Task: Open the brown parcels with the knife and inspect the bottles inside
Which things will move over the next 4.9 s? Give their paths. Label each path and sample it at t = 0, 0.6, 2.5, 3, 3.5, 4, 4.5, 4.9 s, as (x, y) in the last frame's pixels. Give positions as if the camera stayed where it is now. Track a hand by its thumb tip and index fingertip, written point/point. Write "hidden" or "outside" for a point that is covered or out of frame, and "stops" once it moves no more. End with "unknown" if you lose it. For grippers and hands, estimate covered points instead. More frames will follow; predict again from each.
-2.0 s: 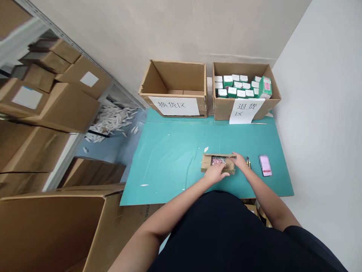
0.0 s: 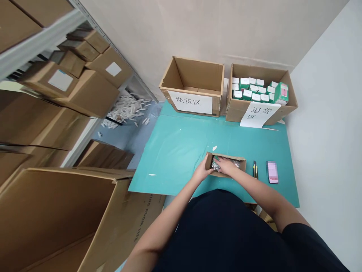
open brown parcel with plastic padding: (226, 165) (226, 166) hidden (221, 145) (223, 150) stops
green and white product box: (225, 165) (223, 163) (229, 151) (241, 147) (227, 171) (217, 170) (212, 168) (210, 173)
right hand: (221, 170)/(214, 159) (221, 164)/(220, 161) (230, 160)/(235, 143) (241, 159)/(248, 140) (228, 181)/(227, 158) (219, 174)/(217, 159) (212, 176)/(209, 162) (218, 165)/(213, 159)

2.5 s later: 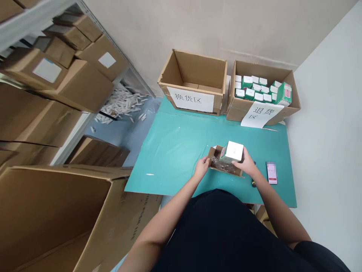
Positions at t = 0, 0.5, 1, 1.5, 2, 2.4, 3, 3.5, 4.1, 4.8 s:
green and white product box: (232, 153) (244, 150) (229, 172) (218, 170) (212, 168) (211, 172) (213, 172) (211, 172) (211, 170) (211, 162)
cream insulated bottle: hidden hidden hidden hidden hidden hidden (211, 175) (211, 175) (210, 172) (230, 173)
right hand: (231, 162)/(237, 145) (244, 163)/(251, 142) (230, 184)/(228, 160) (220, 176)/(218, 161) (212, 177)/(210, 162) (219, 166)/(214, 160) (214, 176)/(211, 171) (214, 178)/(213, 174) (214, 176)/(210, 167) (234, 170)/(237, 153)

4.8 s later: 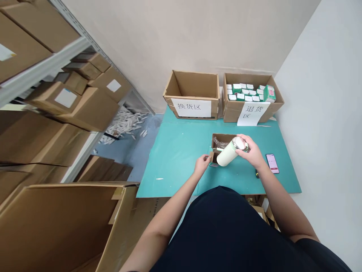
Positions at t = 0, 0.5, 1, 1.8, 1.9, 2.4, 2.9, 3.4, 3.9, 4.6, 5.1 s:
cream insulated bottle: (232, 152) (234, 152) (234, 164) (234, 156) (233, 158) (231, 158) (227, 162) (224, 174) (219, 158) (216, 157) (214, 156)
left hand: (211, 156)/(211, 157) (218, 161)/(215, 148) (224, 171)/(236, 167) (233, 173)/(227, 155) (229, 172)/(228, 157) (229, 172)/(225, 157) (218, 171)/(221, 159) (216, 184)/(219, 169) (211, 159)/(208, 152) (208, 159)/(211, 156) (209, 159)/(210, 156)
right hand: (235, 149)/(236, 136) (236, 147)/(238, 135) (246, 152)/(232, 142) (236, 147)/(239, 136) (239, 148)/(238, 135) (235, 149)/(237, 135) (232, 156)/(231, 141) (226, 179)/(224, 161) (221, 164)/(222, 148) (218, 163)/(214, 150) (217, 161)/(213, 149)

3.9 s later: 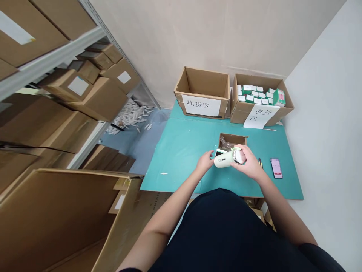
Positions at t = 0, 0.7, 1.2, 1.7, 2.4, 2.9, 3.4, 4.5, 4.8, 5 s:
green and white product box: (218, 156) (219, 158) (219, 158) (220, 160) (221, 158) (221, 158) (221, 159) (213, 159) (206, 141) (207, 117)
cream insulated bottle: (229, 158) (224, 157) (222, 155) (221, 159) (221, 159) hidden hidden hidden hidden hidden
left hand: (217, 158)/(214, 152) (213, 158)/(216, 155) (214, 158)/(215, 155) (214, 159)/(215, 156) (215, 159)/(216, 156) (216, 155)/(218, 155) (217, 162)/(219, 159) (209, 163)/(209, 158) (201, 144)/(200, 139) (202, 121)/(201, 116)
right hand: (231, 164)/(232, 148) (226, 163)/(222, 150) (224, 161)/(221, 149) (222, 165)/(220, 156) (225, 158)/(222, 155) (227, 155)/(227, 152) (223, 165)/(222, 162) (215, 164)/(218, 159) (209, 146)/(211, 140) (210, 122)/(212, 117)

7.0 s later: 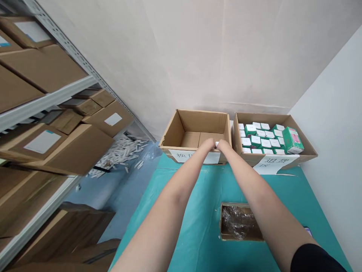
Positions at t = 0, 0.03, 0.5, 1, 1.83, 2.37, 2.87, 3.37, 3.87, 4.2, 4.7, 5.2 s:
open brown parcel with plastic padding: (242, 222) (242, 222) (242, 222) (242, 222) outside outside outside outside outside outside outside hidden
left hand: (219, 147)/(217, 144) (218, 146)/(216, 144) (207, 187)/(207, 181) (226, 225)/(226, 218) outside outside outside outside outside outside outside outside
right hand: (216, 148)/(217, 144) (216, 147)/(218, 143) (280, 187)/(276, 182) unknown

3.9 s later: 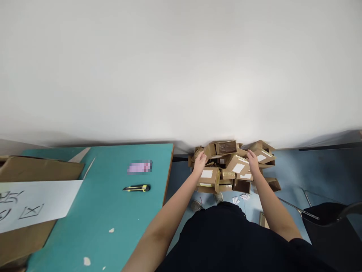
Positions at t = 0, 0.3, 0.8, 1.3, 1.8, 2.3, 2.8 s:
left hand: (206, 154)/(204, 151) (194, 175)/(192, 171) (171, 220)/(170, 215) outside outside outside outside
right hand: (247, 152)/(246, 150) (244, 169)/(242, 165) (216, 177)/(215, 174) unknown

